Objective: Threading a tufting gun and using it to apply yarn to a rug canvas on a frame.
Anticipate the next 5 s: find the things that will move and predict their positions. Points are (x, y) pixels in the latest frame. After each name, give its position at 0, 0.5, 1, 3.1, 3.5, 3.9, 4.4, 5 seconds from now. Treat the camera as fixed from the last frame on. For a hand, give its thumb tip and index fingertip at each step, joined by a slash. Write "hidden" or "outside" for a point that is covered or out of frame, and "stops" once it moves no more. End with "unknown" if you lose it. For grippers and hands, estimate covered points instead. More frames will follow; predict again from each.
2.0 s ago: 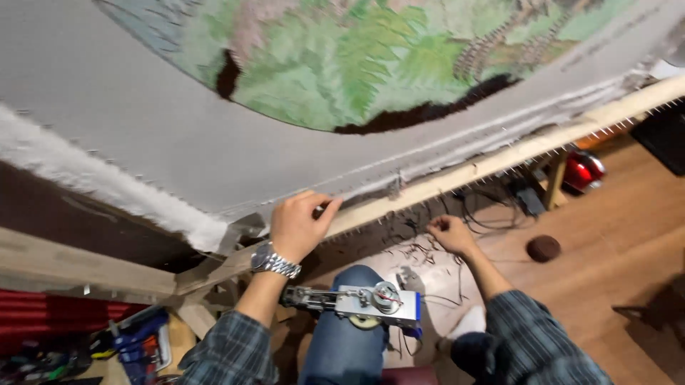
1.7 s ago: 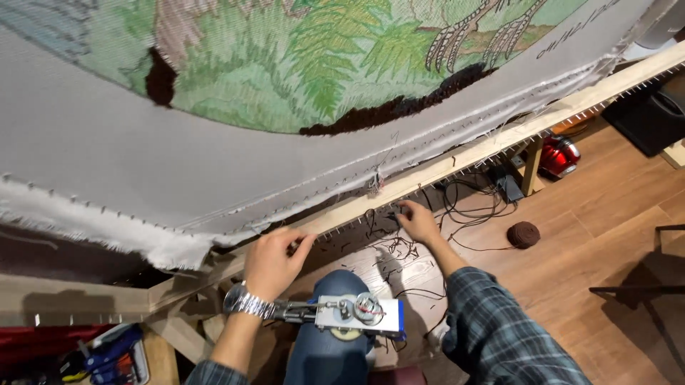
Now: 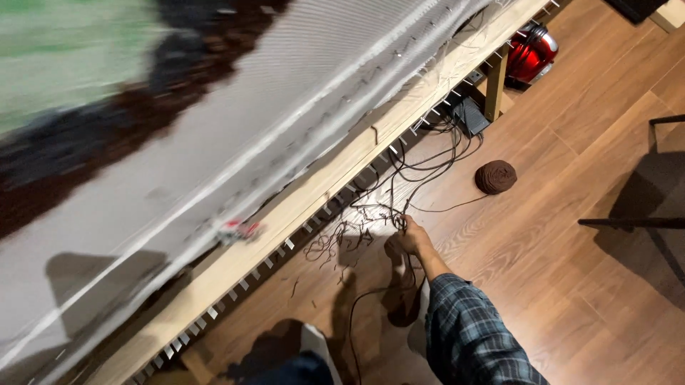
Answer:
brown yarn strand: (420, 210) (405, 209) (436, 208) hidden hidden (184, 276) hidden (241, 353)
right hand: (399, 232)/(400, 219) (398, 215)/(401, 215) (427, 202)/(424, 200) unknown

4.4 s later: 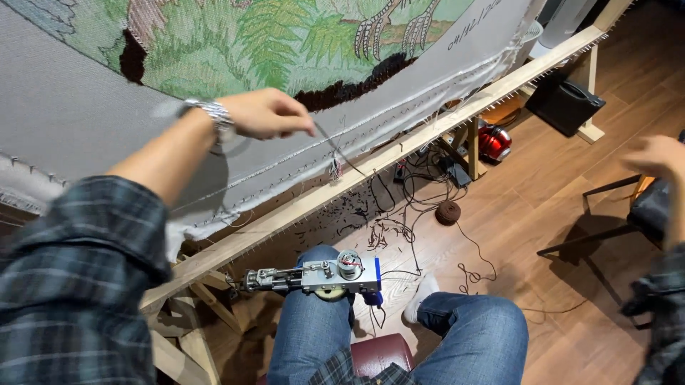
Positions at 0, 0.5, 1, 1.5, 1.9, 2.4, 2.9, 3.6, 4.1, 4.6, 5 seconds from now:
brown yarn strand: (325, 137) (369, 179) (359, 190) (357, 213) (354, 217) (349, 195) (353, 169) (380, 170) (439, 139) (453, 130) (366, 190)
wire threader with red and grey yarn tassel: (335, 168) (335, 168) (335, 168) (335, 168) (335, 168) (335, 168) (335, 168) (344, 151) (350, 139) (347, 154) (232, 207)
left hand: (309, 128)/(308, 142) (353, 181)/(352, 183) (348, 182)/(346, 185) (350, 194)/(347, 197) (345, 200)/(343, 203) (328, 194)/(345, 194) (355, 168)/(363, 166) (382, 165)/(387, 164) (361, 126)/(352, 123) (354, 110)/(353, 112) (232, 157)/(232, 156)
right hand: (594, 141)/(606, 131) (401, 171)/(402, 169) (379, 174)/(382, 176) (368, 179)/(370, 180) (386, 194)/(386, 192) (404, 140)/(408, 144) (347, 175)/(355, 175) (379, 184)/(372, 174) (442, 138)/(440, 139) (456, 131)/(453, 128) (366, 190)/(363, 191)

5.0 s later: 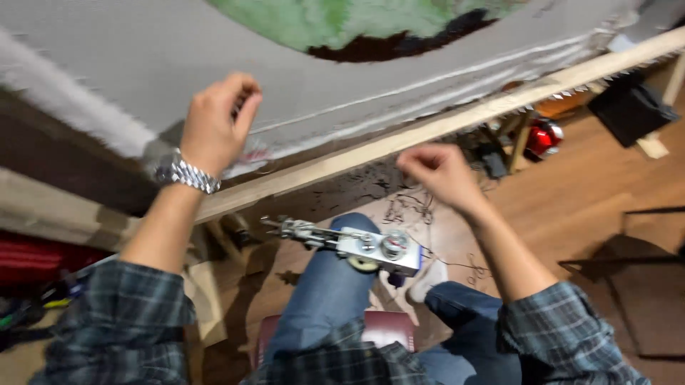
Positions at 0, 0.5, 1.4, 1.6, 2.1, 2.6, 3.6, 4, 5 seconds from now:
brown yarn strand: (400, 163) (298, 240) (279, 236) (274, 235) (283, 246) (287, 245) (267, 234) (282, 187) (256, 217)
wire threader with red and grey yarn tassel: (252, 153) (268, 266) hidden hidden hidden hidden (266, 271) (262, 267) (255, 261)
left hand: (261, 98)/(261, 97) (268, 238)/(268, 225) (268, 236)/(274, 227) (270, 231)/(277, 234) (280, 248)/(280, 238) (274, 253)/(271, 235) (262, 226)/(264, 221) (239, 252)/(250, 240) (247, 239)/(249, 231)
right hand: (400, 163)/(396, 163) (303, 241)/(300, 236) (285, 234)/(281, 230) (277, 234)/(272, 230) (288, 243)/(282, 239) (295, 240)/(291, 237) (268, 236)/(266, 231) (275, 134)/(274, 137) (260, 215)/(262, 217)

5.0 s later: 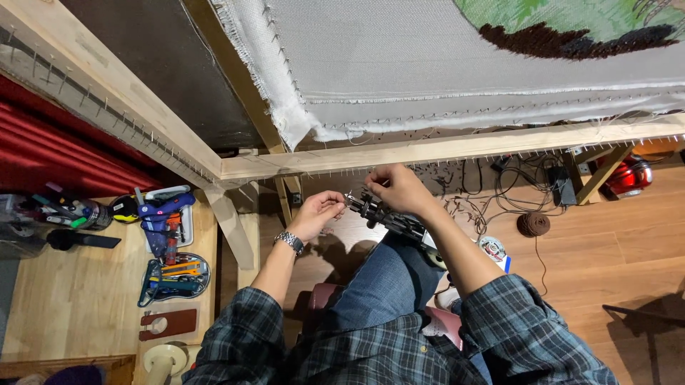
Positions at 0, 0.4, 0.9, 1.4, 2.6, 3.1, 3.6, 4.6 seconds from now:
brown yarn strand: (362, 187) (357, 193) (351, 192) (345, 196) (362, 191) (352, 196) (362, 186) (364, 194)
wire threader with red and grey yarn tassel: (326, 227) (327, 222) (308, 229) (318, 231) hidden (329, 218) (334, 217) (342, 217)
left hand: (341, 206)/(343, 198) (341, 203)/(344, 196) (325, 216)/(330, 205) (339, 206)/(338, 190) (337, 209)/(341, 201) (344, 209)/(347, 198) (352, 197)/(356, 190) (345, 226)/(349, 205)
right hand: (368, 186)/(365, 188) (360, 195)/(359, 196) (352, 194)/(351, 191) (345, 196)/(347, 197) (364, 189)/(364, 192) (354, 198)/(356, 200) (360, 191)/(364, 191) (367, 192)/(367, 194)

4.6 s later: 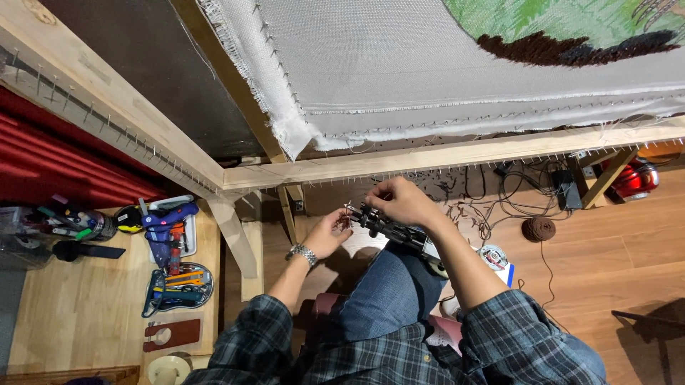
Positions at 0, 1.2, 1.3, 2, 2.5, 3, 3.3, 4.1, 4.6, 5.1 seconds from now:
brown yarn strand: (364, 202) (357, 193) (364, 187) (365, 199) (365, 203) (358, 209) (354, 210) (354, 209) (347, 212) (338, 217)
left hand: (346, 234)/(349, 213) (351, 206)/(358, 196) (352, 203)/(360, 195) (355, 203)/(362, 197) (366, 210)/(356, 202) (357, 221)/(357, 218) (357, 225)/(355, 223) (355, 225)/(355, 222) (342, 217)/(344, 208) (312, 232)/(315, 229)
right hand: (367, 200)/(367, 203) (356, 195)/(354, 186) (366, 183)/(361, 178) (366, 204)/(364, 204) (368, 199)/(366, 202) (358, 207)/(360, 211) (355, 203)/(355, 206) (355, 204)/(355, 208) (353, 209)/(355, 210) (358, 209)/(359, 206)

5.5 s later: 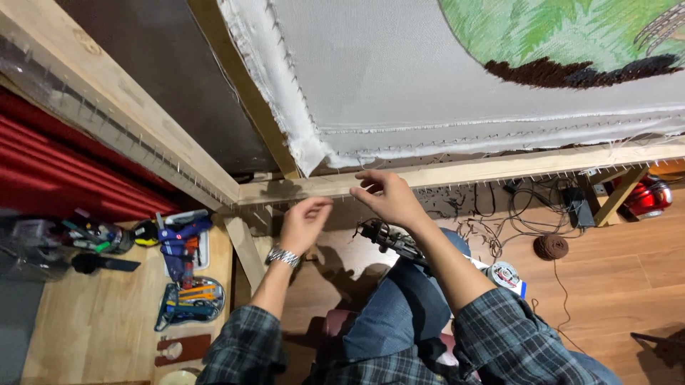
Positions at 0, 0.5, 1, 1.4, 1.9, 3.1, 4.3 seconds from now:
silver and blue tufting gun: (428, 255) (428, 255) (428, 255) (428, 255) (428, 255) (422, 256) outside
wire threader with red and grey yarn tassel: hidden (362, 179) (358, 196) (378, 176) (369, 156) (375, 158) (375, 158)
left hand: (328, 210)/(330, 202) (368, 179)/(372, 172) (372, 172)/(375, 162) (385, 158)/(387, 153) (346, 176)/(345, 174) (371, 253)/(366, 249) (558, 209)/(575, 202)
right hand: (352, 192)/(355, 179) (376, 161)/(374, 168) (388, 151)/(392, 140) (387, 146)/(390, 143) (407, 119)/(410, 113) (482, 303)/(471, 282) outside

